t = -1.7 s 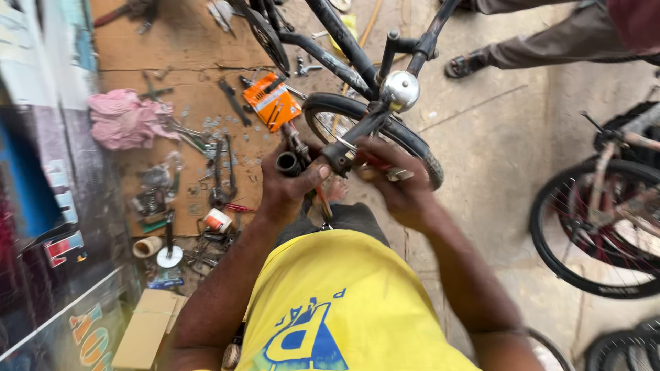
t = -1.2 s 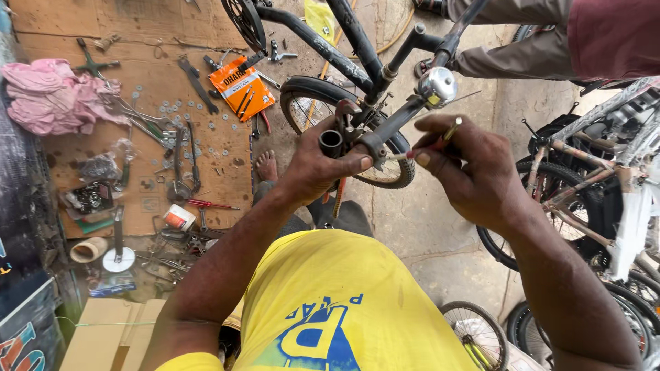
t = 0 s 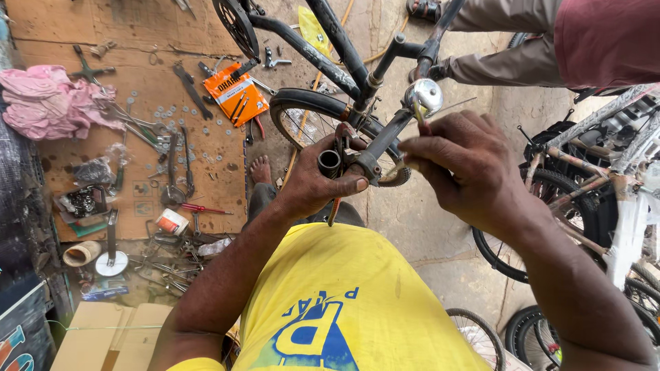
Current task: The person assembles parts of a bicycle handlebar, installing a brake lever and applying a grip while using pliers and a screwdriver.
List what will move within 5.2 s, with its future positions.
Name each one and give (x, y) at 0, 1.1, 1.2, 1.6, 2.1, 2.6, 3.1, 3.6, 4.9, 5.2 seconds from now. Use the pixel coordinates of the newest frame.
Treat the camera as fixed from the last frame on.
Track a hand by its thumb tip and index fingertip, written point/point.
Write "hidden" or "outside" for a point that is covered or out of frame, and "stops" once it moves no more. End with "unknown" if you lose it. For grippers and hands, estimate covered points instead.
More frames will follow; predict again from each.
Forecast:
black tubular handlebar grip: (330, 162) (337, 156) (337, 156) (339, 160) (336, 166) (338, 163) (341, 165) (348, 162) (328, 165) (333, 167)
red-handled pliers: (339, 185) (348, 159) (348, 158) (351, 160) (348, 161) (350, 162) (354, 158) (361, 153) (345, 147) (352, 149)
red Y-shaped hex wrench: (422, 129) hidden hidden (406, 172) (415, 132) (453, 128) (421, 156) (432, 149) (404, 158) (395, 185)
left hand: (364, 186)/(363, 148) (373, 178)/(367, 143) (372, 178)/(368, 143) (375, 180)/(368, 145) (372, 188)/(365, 153) (374, 186)/(368, 151) (376, 187)/(370, 151) (382, 186)/(376, 147) (363, 187)/(357, 144) (368, 191)/(360, 151)
right hand: (407, 166)/(401, 146) (403, 144)/(397, 106) (398, 139)/(400, 111) (363, 182)/(383, 168) (459, 114)/(421, 117) (447, 138)/(452, 97) (402, 162)/(400, 141) (409, 161)/(419, 140) (439, 157)/(399, 149) (398, 194)/(386, 187)

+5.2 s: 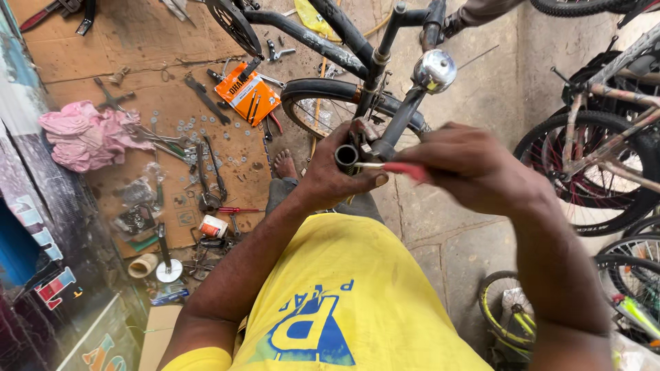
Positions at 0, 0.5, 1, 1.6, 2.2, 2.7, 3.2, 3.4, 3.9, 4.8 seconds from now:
black tubular handlebar grip: (346, 157) (345, 156) (332, 150) (283, 129) (298, 174) (304, 164) (272, 148) (224, 150) (245, 124) hidden
red-handled pliers: (364, 136) (365, 142) (356, 137) (316, 156) (311, 180) (309, 155) (331, 158) (398, 115) (404, 88) (321, 110)
red Y-shaped hex wrench: (410, 170) (420, 150) (405, 136) (370, 145) (316, 150) (317, 141) (305, 142) (271, 145) (288, 144) hidden
black bicycle with bell: (374, 74) (374, 74) (374, 74) (383, 67) (392, 77) stops
brake lever with black clamp: (383, 150) (383, 150) (395, 153) (354, 133) (332, 141) stops
left hand: (384, 179)/(373, 138) (384, 175)/(376, 135) (372, 166)/(367, 127) (321, 132)/(316, 106) (291, 146)/(304, 147) (273, 133)/(294, 129) (291, 141)/(289, 136) (251, 141)/(242, 127) (277, 129)/(277, 98) outside
right hand: (414, 179)/(401, 173) (402, 135)/(397, 122) (378, 133)/(362, 114) (362, 139)/(357, 116) (316, 161)/(309, 159) (310, 188)/(325, 127) (322, 178)/(327, 172) (365, 134)/(376, 130) (366, 107)/(373, 109) (315, 135)/(330, 132)

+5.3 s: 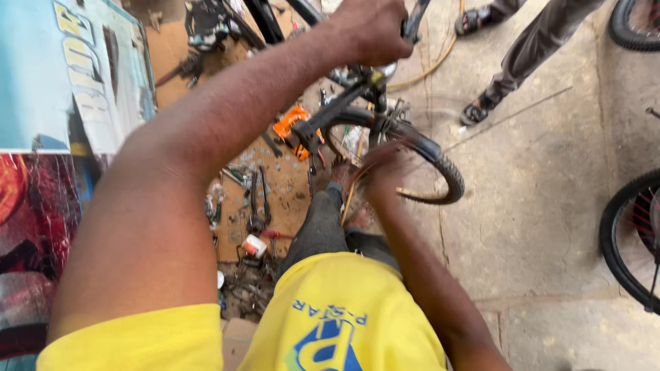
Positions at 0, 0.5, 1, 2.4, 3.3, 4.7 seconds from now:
black tubular handlebar grip: hidden (399, 41) (393, 34) (394, 40) (389, 21) hidden
red-handled pliers: (341, 157) (333, 164) hidden hidden hidden (288, 167)
black bicycle with bell: (377, 85) (384, 95) (381, 94) (370, 106) (357, 92) (356, 98)
left hand: (399, 50)/(384, 49) (411, 72)/(391, 54) (413, 72)/(380, 52) (412, 71)/(387, 65) (400, 52)/(376, 43) (401, 60)/(382, 49)
right hand: (377, 144)/(381, 150) (395, 151)/(386, 156) (394, 141)/(394, 148) (346, 169)/(346, 166) (326, 170)/(328, 168) (322, 184)/(316, 182)

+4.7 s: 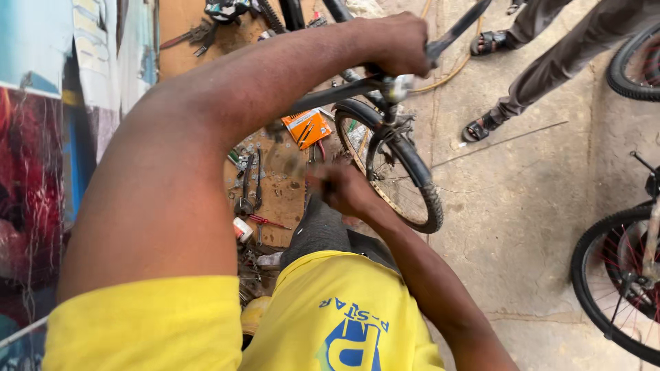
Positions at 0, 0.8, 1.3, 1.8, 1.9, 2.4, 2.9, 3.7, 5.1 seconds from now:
red-handled pliers: (299, 167) (321, 186) (337, 199) (314, 203) (316, 203) (322, 202) (328, 200) (276, 201) (478, 183)
black bicycle with bell: (387, 103) (406, 119) (412, 117) (396, 119) (392, 118) (393, 117) (391, 115) (392, 110) (382, 101)
left hand: (426, 74)/(408, 61) (430, 93)/(421, 95) (426, 83)/(425, 70) (407, 86)/(405, 66) (408, 87)/(409, 67) (404, 87)/(398, 74) (404, 77)/(399, 62) (406, 89)/(400, 70) (396, 71)/(392, 58)
right hand: (331, 187)/(325, 184) (405, 171)/(406, 177) (399, 184)/(402, 187) (397, 181)/(390, 179) (365, 193)/(364, 188) (366, 215)/(363, 209) (335, 211)/(333, 204) (289, 213)/(290, 211) (373, 163)/(379, 148)

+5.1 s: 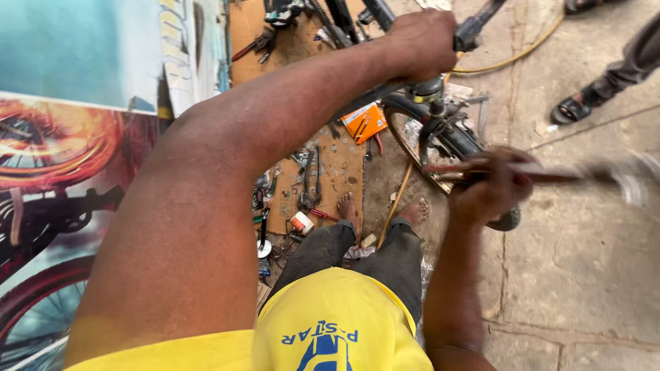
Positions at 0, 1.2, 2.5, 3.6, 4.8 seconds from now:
black tubular handlebar grip: hidden hidden (464, 41) (517, 18) (379, 152)
red-handled pliers: (541, 173) (520, 195) (400, 267) (388, 249) (334, 261)
black bicycle with bell: (427, 91) (431, 98) (424, 109) (417, 46) (430, 51)
left hand: (439, 57)/(437, 46) (443, 65)/(439, 51) (472, 48)/(458, 38) (532, 41)/(526, 25) (430, 156)/(423, 170)
right hand: (418, 154)/(423, 138) (406, 217)/(397, 209) (413, 269)/(421, 260) (374, 236)/(377, 240) (340, 263)/(332, 269)

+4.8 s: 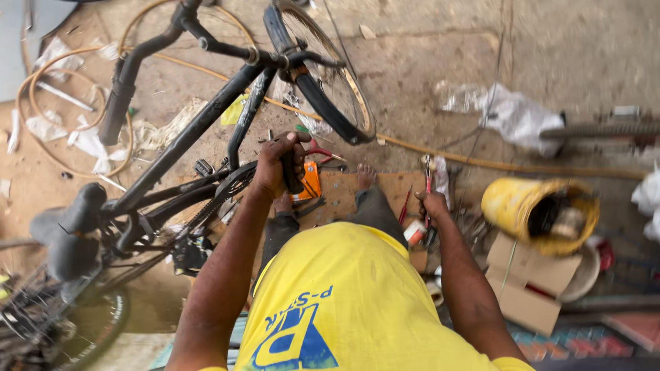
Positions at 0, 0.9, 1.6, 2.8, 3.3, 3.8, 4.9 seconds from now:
black tubular handlebar grip: (291, 172) (385, 194) (346, 209) (286, 221) (264, 251) (269, 240) (282, 240)
red-handled pliers: (428, 183) (339, 227) hidden (282, 272) (282, 272) (282, 272) hidden
brake lever with black clamp: (312, 186) (312, 186) (312, 186) (312, 186) (312, 186) (308, 184) (336, 225)
left hand: (292, 132)/(305, 134) (397, 205)/(391, 194) (358, 218)/(353, 212) (295, 230)/(290, 235) (277, 251)/(271, 254) (279, 243)/(276, 240) (306, 258)/(302, 242)
right hand: (413, 187)/(419, 195) (385, 249)/(385, 228) (418, 255)/(425, 241) (381, 237)/(381, 236) (321, 168)/(324, 178) (331, 165)/(324, 163) (321, 238)/(305, 241)

